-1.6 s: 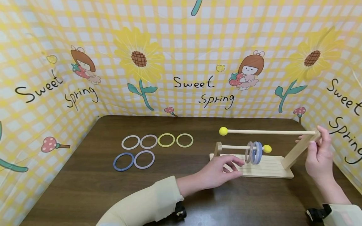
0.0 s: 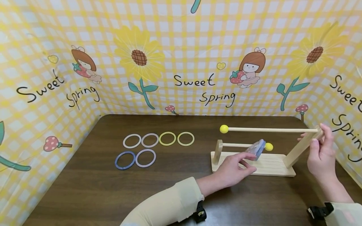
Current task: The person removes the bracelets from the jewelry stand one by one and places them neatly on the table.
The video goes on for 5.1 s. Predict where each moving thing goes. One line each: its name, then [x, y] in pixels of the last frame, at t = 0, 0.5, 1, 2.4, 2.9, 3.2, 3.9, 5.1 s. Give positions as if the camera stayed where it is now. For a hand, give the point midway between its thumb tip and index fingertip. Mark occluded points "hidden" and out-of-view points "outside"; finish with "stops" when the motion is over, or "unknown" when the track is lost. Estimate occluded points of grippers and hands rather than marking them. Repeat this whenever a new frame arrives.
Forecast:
blue bracelet: [261, 149] [261, 150] [264, 151] [266, 154] [266, 153] [268, 151] [277, 155] [236, 166]
left hand: [249, 162] [250, 161] [257, 160] [264, 161] [262, 159] [264, 158] [268, 161] [223, 167]

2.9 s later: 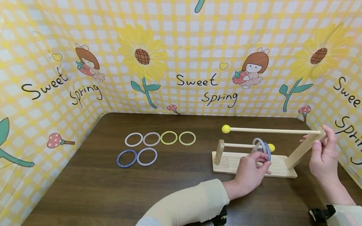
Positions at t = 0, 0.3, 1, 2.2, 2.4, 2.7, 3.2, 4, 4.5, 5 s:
blue bracelet: [268, 154] [270, 152] [279, 156] [237, 166] [227, 164] [214, 159] [189, 152] [171, 155] [171, 154] [168, 155]
left hand: [263, 160] [265, 159] [270, 162] [224, 166] [215, 164] [201, 159] [178, 150] [165, 146] stops

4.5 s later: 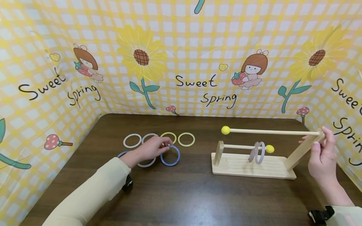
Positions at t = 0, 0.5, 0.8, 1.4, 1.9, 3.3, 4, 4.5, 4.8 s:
left hand: [165, 147] [164, 149] [164, 149] [164, 147] [174, 147] [231, 163] [251, 163] [254, 163] [259, 163]

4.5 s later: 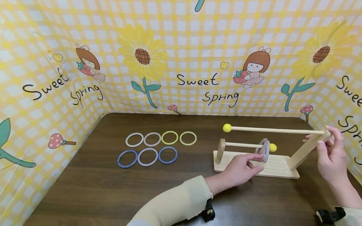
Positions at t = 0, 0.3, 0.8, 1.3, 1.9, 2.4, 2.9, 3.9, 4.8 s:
pale lavender bracelet: [266, 151] [267, 151] [267, 153] [267, 153] [270, 150] [278, 153] [274, 163] [224, 168] [191, 154]
left hand: [257, 162] [261, 163] [260, 162] [260, 160] [262, 157] [265, 158] [258, 166] [211, 164] [183, 146]

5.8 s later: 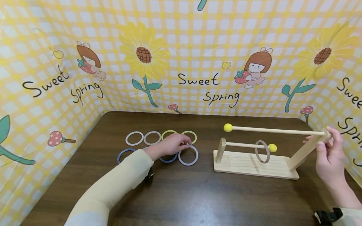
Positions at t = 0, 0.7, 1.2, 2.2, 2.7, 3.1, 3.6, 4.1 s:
left hand: [184, 146] [183, 146] [183, 145] [222, 166] [243, 165] [250, 160] [260, 162] [257, 158]

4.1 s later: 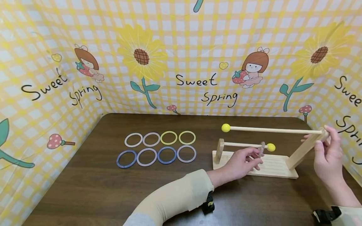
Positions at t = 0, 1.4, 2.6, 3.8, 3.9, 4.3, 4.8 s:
gray-brown bracelet: [262, 152] [260, 167] [183, 154] [128, 175] [124, 177] [120, 179] hidden
left hand: [255, 157] [245, 167] [170, 153] [124, 165] [121, 166] [119, 168] unknown

